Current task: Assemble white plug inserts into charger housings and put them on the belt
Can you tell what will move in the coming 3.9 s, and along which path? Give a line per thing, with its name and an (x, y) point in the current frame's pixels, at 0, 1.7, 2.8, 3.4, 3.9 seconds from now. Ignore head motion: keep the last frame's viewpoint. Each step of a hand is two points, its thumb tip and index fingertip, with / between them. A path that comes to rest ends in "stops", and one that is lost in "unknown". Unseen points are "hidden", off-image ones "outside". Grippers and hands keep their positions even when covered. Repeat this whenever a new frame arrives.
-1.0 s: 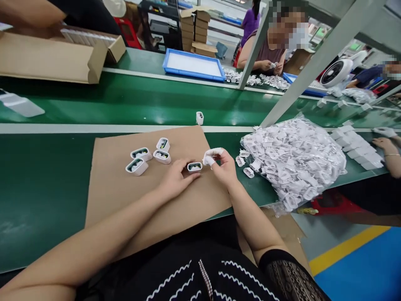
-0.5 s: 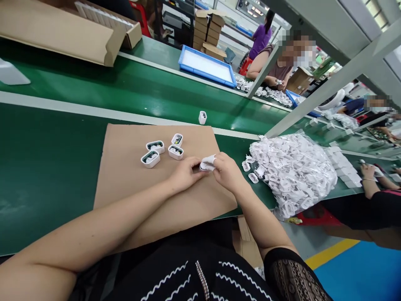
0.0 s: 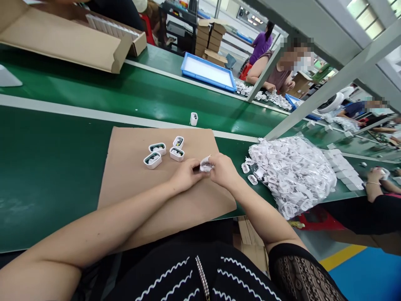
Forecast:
white charger housing: (204, 169) (55, 94) stops
white charger housing: (194, 119) (202, 139) (205, 171) stops
white two-pin plug insert: (206, 166) (45, 86) stops
white two-pin plug insert: hidden (236, 160) (225, 163) (205, 168) (203, 167)
left hand: (209, 172)/(205, 171) (205, 134)/(200, 137) (211, 178)/(208, 170) (208, 177)/(204, 174) (208, 178)/(204, 176)
right hand: (211, 170)/(201, 166) (233, 159)/(232, 157) (223, 160)/(225, 157) (214, 171)/(203, 167) (214, 171)/(208, 172)

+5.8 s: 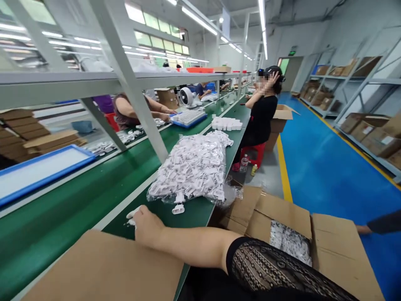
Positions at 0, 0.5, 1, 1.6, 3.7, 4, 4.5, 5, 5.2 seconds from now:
white charger housing: outside outside outside outside outside outside (88, 293) outside outside
white two-pin plug insert: (132, 218) (118, 234) (83, 254) outside hidden hidden hidden hidden hidden
white two-pin plug insert: hidden hidden hidden hidden (151, 223) (112, 255) outside outside outside
right hand: (135, 231)/(129, 219) (123, 239)/(118, 235) (99, 242)/(106, 233) (100, 274)/(83, 282) (168, 212)/(166, 199) (151, 229)/(145, 217) (69, 295)/(74, 280) (94, 284)/outside (97, 279)/(82, 297)

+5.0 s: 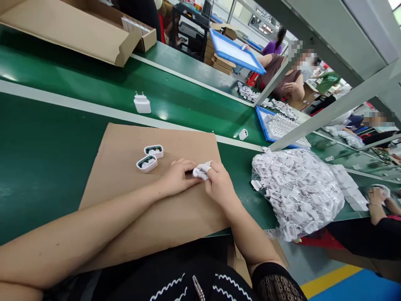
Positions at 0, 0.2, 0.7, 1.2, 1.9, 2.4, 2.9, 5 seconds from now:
white charger housing: (198, 173) (198, 173) (206, 180) (203, 131) outside stops
white charger housing: (243, 134) (243, 134) (243, 134) (243, 134) (243, 134) (225, 141) (208, 186) (168, 114)
white two-pin plug insert: (200, 171) (200, 170) (209, 180) (204, 128) outside stops
white two-pin plug insert: hidden hidden (254, 190) (224, 171) (205, 171) (213, 163) (209, 167) (168, 107)
left hand: (203, 178)/(200, 173) (203, 179)/(200, 173) (202, 181)/(204, 165) (197, 138)/(197, 133) (208, 116)/(204, 98) (217, 142)/(206, 136) (209, 189)/(203, 172) unknown
right hand: (208, 176)/(197, 170) (208, 175)/(198, 172) (249, 187)/(250, 179) (235, 181)/(229, 174) (218, 178)/(212, 169) (227, 168)/(224, 162) (215, 174)/(212, 167) (262, 182)/(274, 178)

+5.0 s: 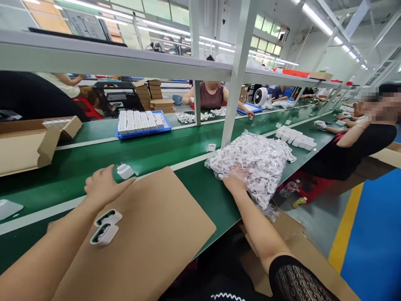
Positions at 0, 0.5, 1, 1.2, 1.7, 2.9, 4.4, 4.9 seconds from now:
white charger housing: (104, 234) (104, 234) (133, 225) (143, 222) (145, 215) (147, 214) (155, 198) (148, 162)
white two-pin plug insert: hidden hidden (199, 193) (173, 198) (170, 195) (154, 202) (155, 194) (147, 159)
right hand: (224, 177)/(232, 167) (211, 196)/(211, 189) (200, 193)/(197, 192) (172, 201)/(173, 195) (165, 197)/(164, 191) (149, 202)/(152, 196) (204, 191)/(200, 185) (197, 185)/(194, 180)

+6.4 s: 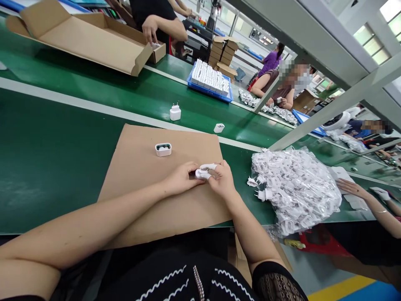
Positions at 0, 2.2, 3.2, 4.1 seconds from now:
white charger housing: (200, 174) (200, 121) stops
white charger housing: (219, 128) (193, 114) (206, 170) (204, 170)
white two-pin plug insert: (203, 171) (201, 117) stops
left hand: (206, 180)/(202, 176) (197, 119)/(191, 113) (209, 182)/(203, 163) (208, 177)/(206, 171)
right hand: (206, 174)/(200, 168) (246, 187)/(246, 180) (210, 164)/(211, 160) (210, 172)/(205, 165)

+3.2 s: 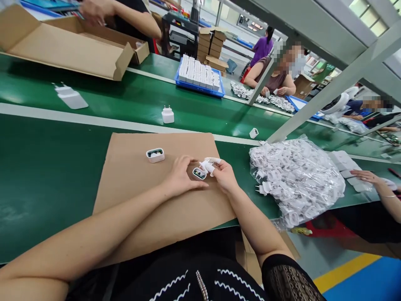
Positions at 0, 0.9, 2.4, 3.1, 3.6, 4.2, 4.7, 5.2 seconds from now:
white charger housing: (199, 173) (196, 174) (199, 177) (222, 188) (220, 191) (219, 190) (216, 185) (218, 170)
white two-pin plug insert: (207, 166) (202, 170) (201, 169) (201, 172) (202, 174) (201, 174) (202, 173) (204, 162)
left hand: (206, 184)/(198, 164) (204, 179)/(203, 172) (204, 179)/(199, 176) (204, 182)/(200, 173) (204, 183)/(202, 174) (204, 183)/(202, 176) (204, 181)/(204, 165) (206, 169)/(202, 170)
right hand: (205, 166)/(206, 161) (206, 173)/(200, 167) (208, 176)/(201, 173) (308, 219)/(321, 223) (330, 185)/(332, 191) (332, 192)/(331, 196) (229, 189)/(230, 177) (226, 170)/(224, 164)

